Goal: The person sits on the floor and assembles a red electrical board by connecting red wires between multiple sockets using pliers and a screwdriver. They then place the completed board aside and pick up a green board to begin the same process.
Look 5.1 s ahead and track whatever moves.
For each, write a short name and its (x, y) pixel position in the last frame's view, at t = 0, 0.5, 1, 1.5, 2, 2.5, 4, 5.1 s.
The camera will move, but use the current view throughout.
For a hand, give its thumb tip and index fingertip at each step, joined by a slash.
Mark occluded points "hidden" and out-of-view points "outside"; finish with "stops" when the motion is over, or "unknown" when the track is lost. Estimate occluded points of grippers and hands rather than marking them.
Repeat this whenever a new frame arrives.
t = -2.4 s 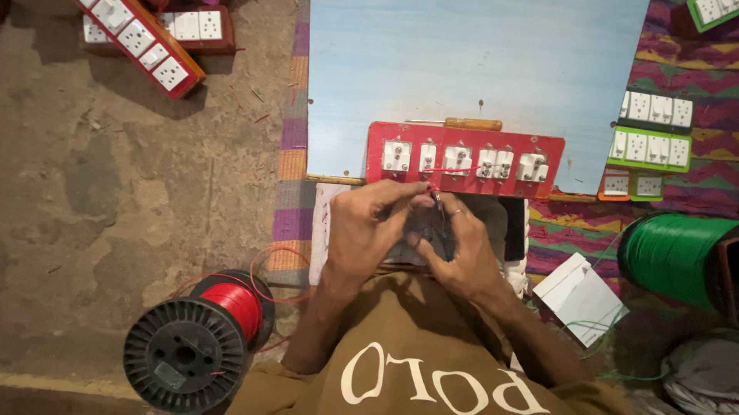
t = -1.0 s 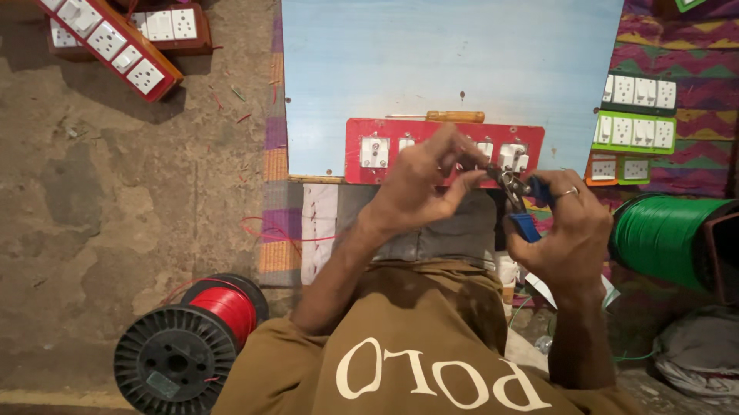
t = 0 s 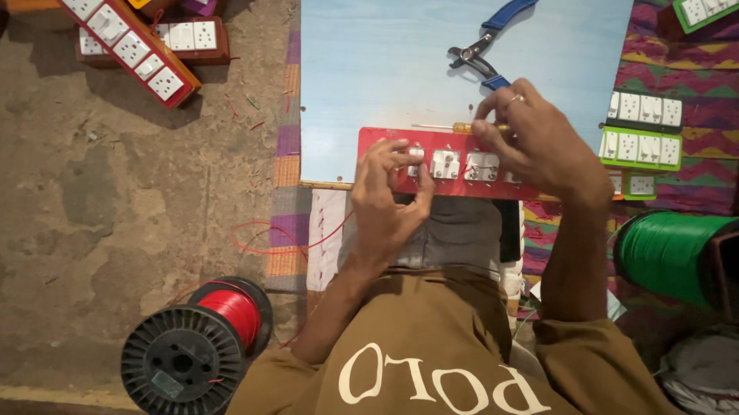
yellow-handled screwdriver: (457, 127) (502, 172) (467, 185) (451, 176) (474, 167) hidden (537, 169) (555, 202)
long red wire: (283, 244) (284, 247) (280, 247) (280, 247) (278, 248) (278, 246) (288, 244) (337, 236)
left hand: (422, 166)/(408, 156) (419, 168)/(401, 161) (400, 167)/(396, 162) (400, 167)/(397, 156) (435, 175)/(407, 161) (422, 170)/(407, 159) (429, 169)/(419, 157) (524, 191)/(512, 176)
right hand: (477, 127)/(488, 120) (466, 172)/(479, 159) (438, 176)/(439, 164) (428, 173)/(431, 159) (510, 162)/(532, 147) (430, 191)/(435, 186) (556, 182)/(567, 164) (564, 209)/(566, 214)

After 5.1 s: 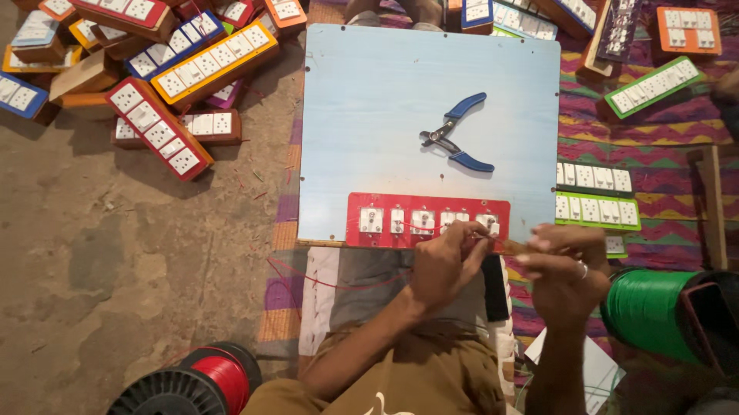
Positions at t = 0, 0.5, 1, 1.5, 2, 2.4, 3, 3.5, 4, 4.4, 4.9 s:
blue-handled pliers: (450, 136) (450, 136) (450, 136) (450, 136) (450, 136) (450, 136) (450, 136) (450, 136) (450, 136) (484, 134) (465, 266)
yellow-handled screwdriver: (514, 246) (528, 241) (519, 234) (516, 234) (516, 239) (515, 250) (509, 245) (501, 245) (422, 184) stops
long red wire: (329, 285) (330, 300) (332, 314) (330, 312) (338, 289) (337, 290) hidden hidden hidden hidden hidden
left hand: (492, 240)/(480, 226) (469, 255)/(482, 232) (459, 254)/(471, 232) (460, 257)/(475, 234) (466, 251)/(480, 228) (470, 250)/(485, 228) (469, 247)/(488, 223) (466, 253)/(485, 222) (487, 246)/(483, 227) (488, 227)/(476, 216) (455, 241)/(451, 227)
right hand: (523, 252)/(523, 255) (537, 242)/(541, 243) (543, 235)/(534, 234) (532, 238)/(529, 239) (538, 237)/(530, 233) (513, 248)/(535, 233) (527, 251)/(532, 226) (571, 250)/(533, 235) (459, 162)/(458, 151) (474, 153)/(496, 112) (470, 289)/(455, 276)

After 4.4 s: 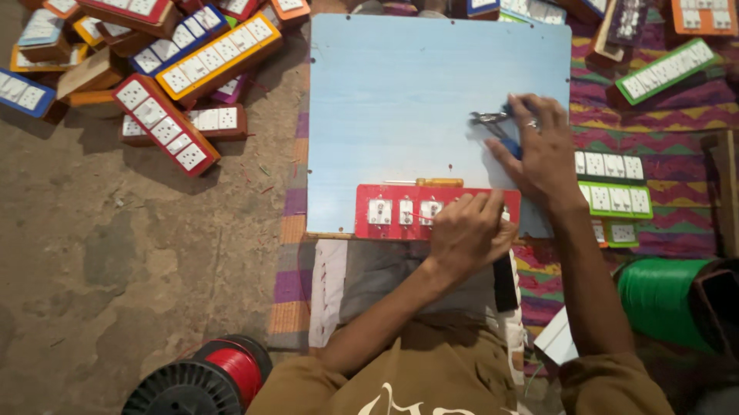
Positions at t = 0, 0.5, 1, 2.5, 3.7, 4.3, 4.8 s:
blue-handled pliers: (502, 124) (478, 259) (495, 271) (567, 234) (475, 100) stops
yellow-handled screwdriver: (428, 182) (428, 182) (428, 182) (428, 182) (525, 233) (514, 238) (535, 207)
left hand: (505, 220)/(492, 209) (471, 235)/(467, 221) (477, 245)/(479, 233) (528, 238)/(494, 227) (470, 217)/(473, 203) stops
right hand: (492, 145)/(515, 102) (483, 283)/(467, 270) (479, 284)/(488, 250) (542, 246)/(539, 224) (496, 225)/(502, 212) (483, 230)/(493, 226) (526, 210)/(537, 182)

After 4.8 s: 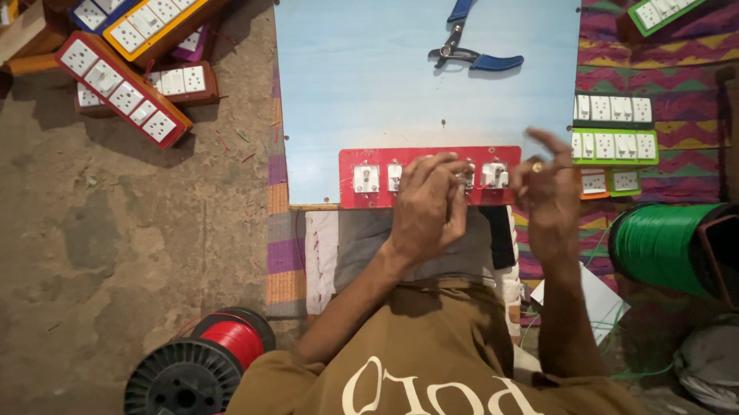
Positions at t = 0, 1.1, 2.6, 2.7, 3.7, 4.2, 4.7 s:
yellow-handled screwdriver: (532, 168) (495, 188) (486, 193) (487, 192) (476, 200) (489, 202) (481, 191)
left hand: (461, 187)/(463, 171) (469, 189)/(459, 174) (450, 191)/(441, 179) stops
right hand: (524, 169)/(536, 137) (506, 201)/(514, 192) (511, 193)/(527, 176) (508, 191)/(524, 175) (462, 217)/(476, 200) (468, 199)/(475, 186) (495, 186)/(499, 178)

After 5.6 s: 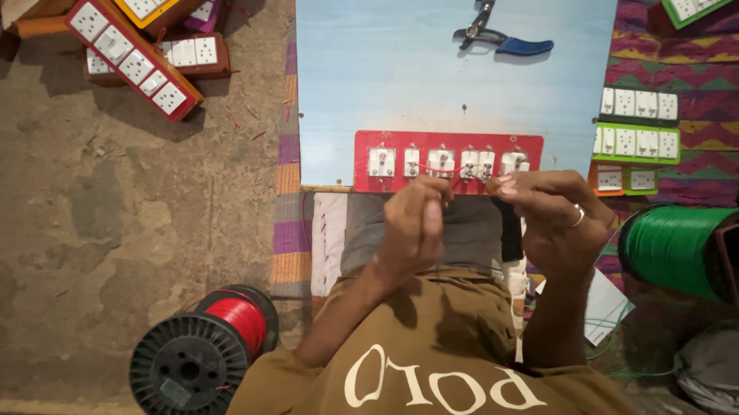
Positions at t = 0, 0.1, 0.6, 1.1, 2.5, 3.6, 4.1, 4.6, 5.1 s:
blue-handled pliers: (491, 31) (491, 31) (491, 31) (491, 31) (491, 31) (540, 183) (445, 226) (458, 241) (490, 216)
yellow-handled screwdriver: (494, 186) (493, 185) (485, 185) (484, 182) (506, 180) (434, 129) stops
long red wire: (307, 231) (311, 236) (334, 229) (336, 215) (333, 198) (322, 194) (331, 201) (316, 210) (316, 232)
left hand: (443, 194)/(445, 194) (445, 187)/(446, 185) (453, 204)/(461, 175) (446, 206)/(461, 171) (475, 180)/(463, 147) (407, 184)/(401, 174) (418, 199)/(415, 186) (443, 228)/(424, 237) (455, 190)/(448, 179)
right hand: (509, 189)/(512, 191) (509, 189)/(508, 191) (504, 192)/(492, 200) (507, 185)/(498, 186) (654, 200)/(559, 168) (548, 194)/(514, 191) (427, 237)/(434, 219) (448, 243)/(445, 226) (470, 218)/(501, 178)

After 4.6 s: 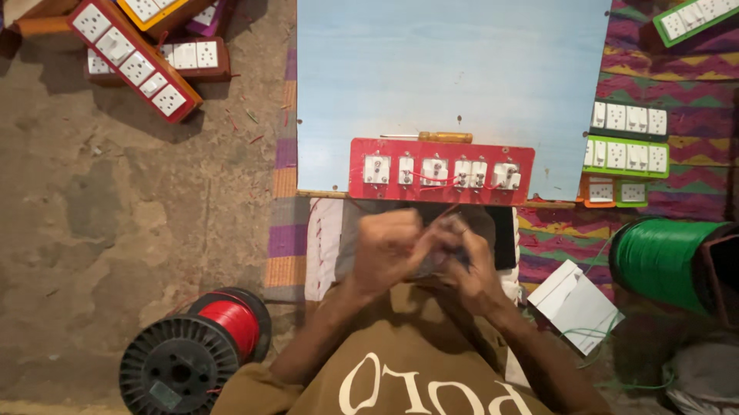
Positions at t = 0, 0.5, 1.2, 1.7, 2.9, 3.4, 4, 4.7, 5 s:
blue-handled pliers: (455, 248) (487, 223) (552, 204) (483, 85) (483, 85) (483, 85) (483, 85) (499, 70) (500, 99)
yellow-handled screwdriver: (432, 136) (432, 136) (432, 136) (424, 140) (447, 194) (456, 198) (606, 156) hidden hidden
red switchboard panel: (441, 172) (441, 172) (441, 172) (441, 172) (441, 172) (441, 172) (441, 172) (449, 158) (459, 139)
long red wire: (314, 213) (314, 236) (316, 245) (307, 240) (304, 239) (306, 239) (290, 230) (241, 93) (324, 189)
left hand: (441, 234)/(421, 242) (453, 197)/(446, 185) (506, 210)/(464, 185) (428, 204)/(415, 167) (424, 192)/(414, 177) (426, 201)/(417, 176) (328, 161)/(316, 159) (288, 105)/(267, 104) (315, 96)/(293, 99)
right hand: (445, 249)/(443, 232) (467, 225)/(498, 186) (512, 216)/(518, 206) (455, 143)/(451, 135) (447, 199)/(439, 192) (444, 199)/(431, 206) (584, 139)/(605, 135) (582, 156)/(583, 139) (559, 129)/(548, 122)

